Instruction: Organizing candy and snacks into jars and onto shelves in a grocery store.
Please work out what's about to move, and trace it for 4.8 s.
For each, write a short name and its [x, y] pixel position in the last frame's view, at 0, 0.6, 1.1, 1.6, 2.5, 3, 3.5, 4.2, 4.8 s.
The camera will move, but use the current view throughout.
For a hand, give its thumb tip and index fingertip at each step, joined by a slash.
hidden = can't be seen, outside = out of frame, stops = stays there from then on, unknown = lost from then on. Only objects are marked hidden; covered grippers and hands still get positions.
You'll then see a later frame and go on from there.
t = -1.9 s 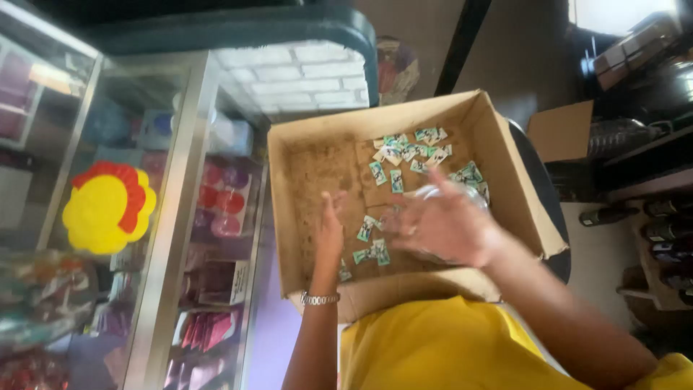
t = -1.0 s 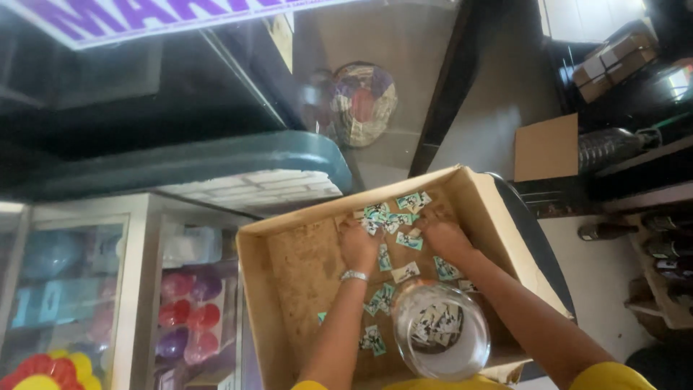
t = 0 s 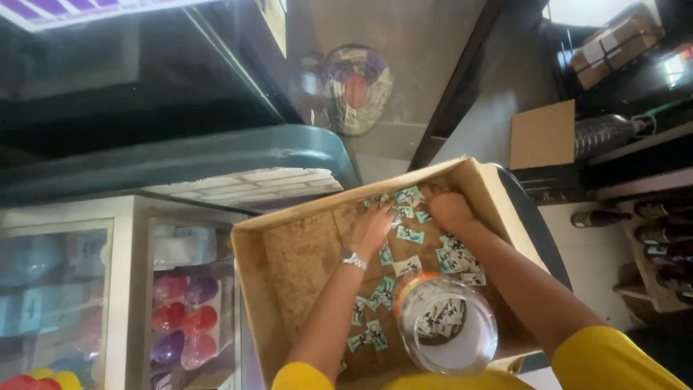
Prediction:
small bunch of cream candy packets: [383, 212] [385, 231] [355, 253] [361, 273] [412, 284] [431, 301] [432, 303] hidden hidden
small bunch of cream candy packets: [427, 195] [442, 220] [495, 311] [483, 311] [461, 293] [465, 294] hidden hidden hidden
left hand: [384, 220]/[393, 211] [386, 244]/[389, 232] [361, 260]/[356, 253] [367, 282]/[366, 274] [429, 301]/[415, 289] [451, 318]/[441, 304] [449, 319]/[430, 300] [390, 275]/[386, 267] [449, 301]/[421, 304]
right hand: [418, 208]/[426, 190] [431, 229]/[440, 213] [489, 320]/[500, 304] [471, 323]/[472, 304] [455, 306]/[458, 290] [461, 306]/[464, 294] [453, 319]/[448, 303] [501, 285]/[505, 275] [442, 323]/[444, 321]

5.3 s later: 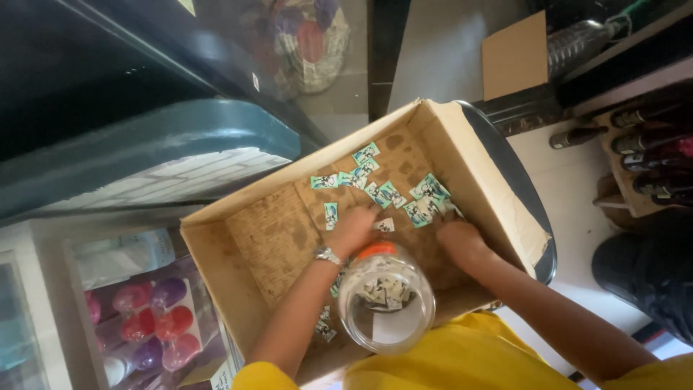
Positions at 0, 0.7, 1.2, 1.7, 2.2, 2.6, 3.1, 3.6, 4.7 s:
clear plastic jar with orange label: [384, 296] [384, 296] [384, 296] [390, 335] [389, 345] [407, 353] [402, 319] [418, 300] [396, 290]
handful of cream candy packets: [442, 210] [424, 207] [428, 208] [430, 255] [444, 337] [470, 389] outside hidden hidden
left hand: [384, 235]/[378, 216] [389, 335]/[368, 306] [390, 331]/[361, 300] [378, 326]/[368, 311] [383, 334]/[372, 328] [378, 345]/[367, 332] [363, 308]/[360, 295] [429, 249]/[421, 242] [437, 257]/[424, 256]
right hand: [449, 234]/[446, 228] [425, 215]/[436, 199] [423, 213]/[430, 204] [423, 240]/[440, 217] [425, 300]/[437, 277] [439, 333]/[452, 315] [410, 329]/[409, 297] [449, 220]/[451, 201] [440, 210]/[435, 210]

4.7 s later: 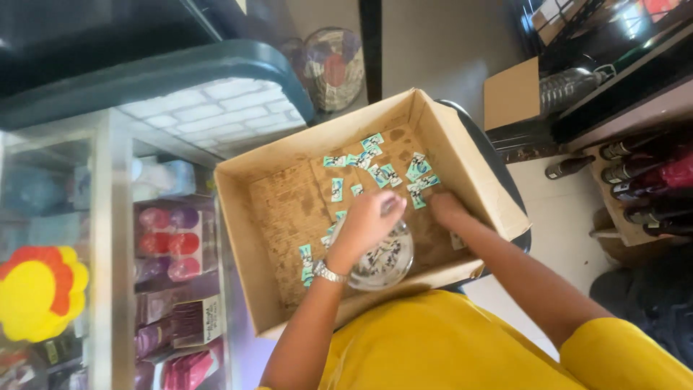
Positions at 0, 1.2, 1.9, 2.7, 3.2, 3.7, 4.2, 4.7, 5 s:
clear plastic jar with orange label: [374, 251] [374, 251] [374, 251] [379, 236] [428, 227] [374, 235] stops
left hand: [404, 206]/[395, 210] [318, 253]/[313, 246] [333, 276]/[333, 276] [331, 279]/[334, 275] [307, 268]/[309, 267] [312, 279]/[303, 275] [307, 281]/[304, 277] [295, 269]/[301, 261] [306, 268]/[308, 269]
right hand: [433, 202]/[429, 203] [448, 227]/[450, 234] [415, 219]/[408, 197] [385, 281]/[391, 267] [446, 261]/[454, 251] [325, 263]/[326, 248] [342, 270]/[335, 268] [330, 254]/[312, 250] [338, 254]/[327, 249]

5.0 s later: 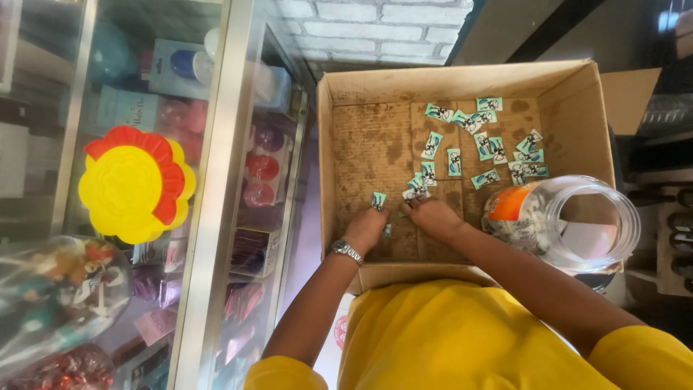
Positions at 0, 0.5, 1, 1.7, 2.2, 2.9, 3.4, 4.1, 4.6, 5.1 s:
bunch of green candy packets: [382, 221] [382, 213] [377, 204] [370, 203] [369, 202] [372, 208] [373, 212] [437, 144] [432, 147] [453, 161]
handful of green candy packets: [414, 199] [417, 202] [420, 198] [431, 197] [428, 199] [429, 206] [431, 185] [424, 218] [497, 271] [490, 271]
left hand: [379, 220]/[380, 221] [381, 216]/[386, 207] [385, 221]/[388, 220] [372, 190]/[366, 200] [382, 210]/[367, 205] [373, 190]/[376, 201] [382, 190]/[373, 205] [447, 149]/[424, 141] [442, 154]/[434, 151] [463, 174]/[438, 159]
right hand: [418, 215]/[407, 206] [411, 215]/[417, 194] [415, 213]/[423, 195] [431, 201]/[435, 187] [419, 206]/[424, 194] [430, 187]/[418, 196] [419, 183]/[439, 174] [420, 216]/[434, 222] [501, 260]/[473, 285] [497, 251]/[477, 258]

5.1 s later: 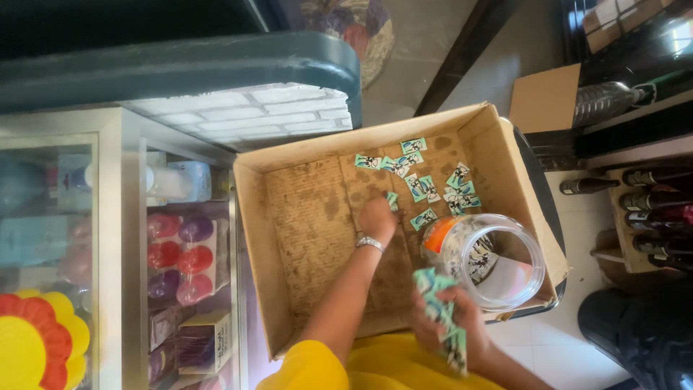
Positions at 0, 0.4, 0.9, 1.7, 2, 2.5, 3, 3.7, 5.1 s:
clear plastic jar with orange label: [483, 258] [483, 258] [483, 258] [483, 258] [481, 251] [404, 248] [390, 258] [395, 296] [395, 296]
bunch of green candy packets: [390, 203] [398, 202] [409, 211] [421, 210] [418, 231] [341, 240] [327, 251] [382, 270] [342, 276]
handful of green candy packets: [441, 312] [442, 335] [450, 350] [581, 247] [537, 233] [449, 233] [440, 247] [465, 267] [425, 259]
left hand: [405, 208]/[379, 197] [406, 209]/[396, 194] [413, 223]/[411, 205] [435, 220]/[441, 208] [428, 238]/[428, 229] [354, 243]/[356, 244] [341, 254]/[342, 258] [410, 281]/[385, 260] [365, 274]/[350, 258]
right hand: [441, 293]/[425, 304] [439, 335]/[422, 341] [460, 361]/[426, 339] [577, 239]/[557, 231] [538, 231]/[540, 250] [445, 225]/[460, 251] [433, 240]/[446, 259] [453, 262]/[457, 259] [402, 241]/[409, 249]

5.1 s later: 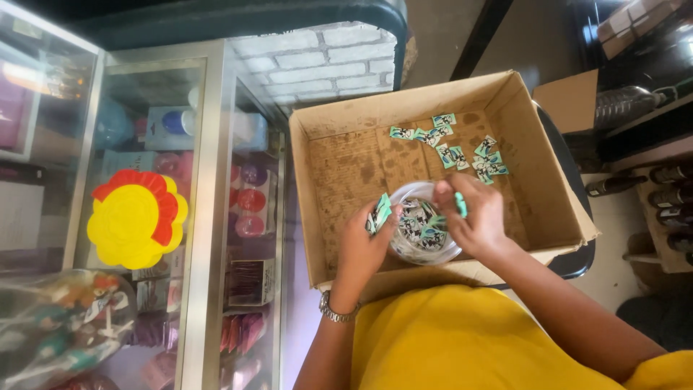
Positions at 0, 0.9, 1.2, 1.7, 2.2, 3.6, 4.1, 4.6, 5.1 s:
bunch of green candy packets: [379, 214] [376, 231] [380, 223] [404, 220] [412, 220] hidden hidden hidden hidden
handful of green candy packets: [458, 205] [450, 213] [423, 221] hidden hidden hidden hidden hidden hidden
cluster of green candy packets: [488, 160] [488, 160] [488, 160] [488, 160] [488, 160] [488, 160] [488, 160] [490, 153] [484, 120]
cluster of green candy packets: [424, 132] [424, 132] [424, 132] [424, 132] [424, 132] [424, 132] [424, 132] [424, 131] [440, 122]
left hand: [400, 211]/[387, 202] [395, 226]/[386, 226] [396, 214]/[401, 225] [419, 209]/[419, 205] [411, 202]/[429, 191] [423, 226]/[438, 175] [446, 206]/[439, 185] [388, 156]/[404, 130] [413, 137]/[431, 113]
right hand: [437, 184]/[444, 196] [426, 206]/[424, 206] [415, 232]/[417, 206] [434, 223]/[440, 206] [472, 211]/[470, 197] [472, 227]/[476, 213] [483, 224]/[487, 203] [441, 179]/[497, 155] [437, 151]/[473, 128]

